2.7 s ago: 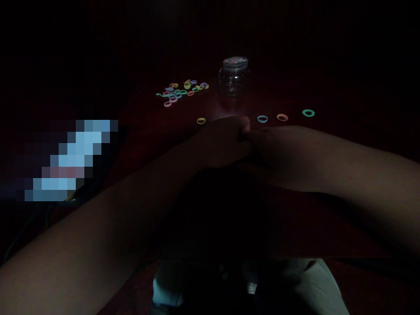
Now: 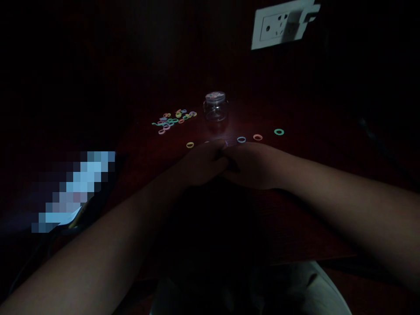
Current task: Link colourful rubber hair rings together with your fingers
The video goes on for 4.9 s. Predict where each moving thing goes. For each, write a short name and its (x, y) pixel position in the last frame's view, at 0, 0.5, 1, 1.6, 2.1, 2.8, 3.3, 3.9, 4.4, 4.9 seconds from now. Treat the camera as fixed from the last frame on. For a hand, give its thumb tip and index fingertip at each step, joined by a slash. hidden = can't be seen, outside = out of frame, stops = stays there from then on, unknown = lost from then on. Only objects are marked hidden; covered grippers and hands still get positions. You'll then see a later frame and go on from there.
left hand: (229, 159)/(230, 159) (228, 162)/(232, 158) (231, 164)/(232, 159) (232, 164)/(230, 162) (233, 165)/(230, 161) (233, 166)/(231, 163) (233, 168)/(232, 161) (229, 165)/(230, 159) (224, 164)/(226, 160) (224, 164)/(229, 159)
right hand: (224, 172)/(222, 164) (224, 175)/(221, 161) (225, 179)/(224, 160) (225, 181)/(225, 166) (226, 182)/(226, 167) (226, 183)/(227, 171) (224, 178)/(225, 167) (228, 174)/(223, 167) (228, 165)/(218, 165) (227, 166)/(219, 164)

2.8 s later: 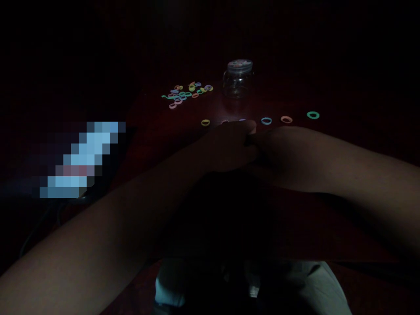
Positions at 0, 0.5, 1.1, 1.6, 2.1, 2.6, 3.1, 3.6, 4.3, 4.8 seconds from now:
left hand: (257, 150)/(253, 146) (255, 152)/(254, 145) (251, 148)/(252, 142) (246, 146)/(249, 142) (246, 146)/(251, 141) (247, 146)/(248, 142) stops
right hand: (245, 168)/(245, 155) (245, 162)/(244, 151) (249, 159)/(242, 150) (250, 148)/(236, 147) (249, 149)/(237, 146) (248, 150)/(237, 147) (249, 149)/(237, 146) (251, 154)/(239, 147) (251, 153)/(239, 145) (250, 151)/(236, 144)

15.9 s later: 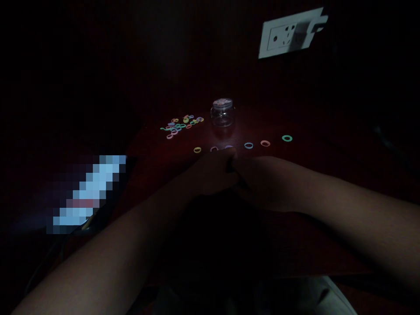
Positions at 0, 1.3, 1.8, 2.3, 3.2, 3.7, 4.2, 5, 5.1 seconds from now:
right hand: (235, 183)/(231, 173) (235, 184)/(229, 172) (235, 185)/(232, 173) (235, 185)/(232, 172) (235, 185)/(232, 173) (236, 189)/(235, 174) (235, 189)/(234, 174) (234, 187)/(234, 184) (234, 186)/(233, 185)

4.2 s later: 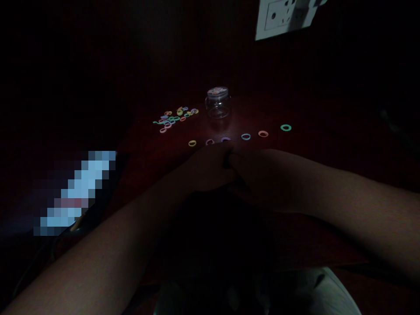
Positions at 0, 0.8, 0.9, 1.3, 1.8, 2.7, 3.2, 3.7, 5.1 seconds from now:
right hand: (232, 183)/(230, 168) (230, 181)/(230, 178) (230, 181)/(230, 179) (230, 181)/(231, 179) (229, 180)/(230, 178) (227, 181)/(228, 177) (227, 182)/(229, 178) (225, 185)/(225, 176) (228, 188)/(226, 175)

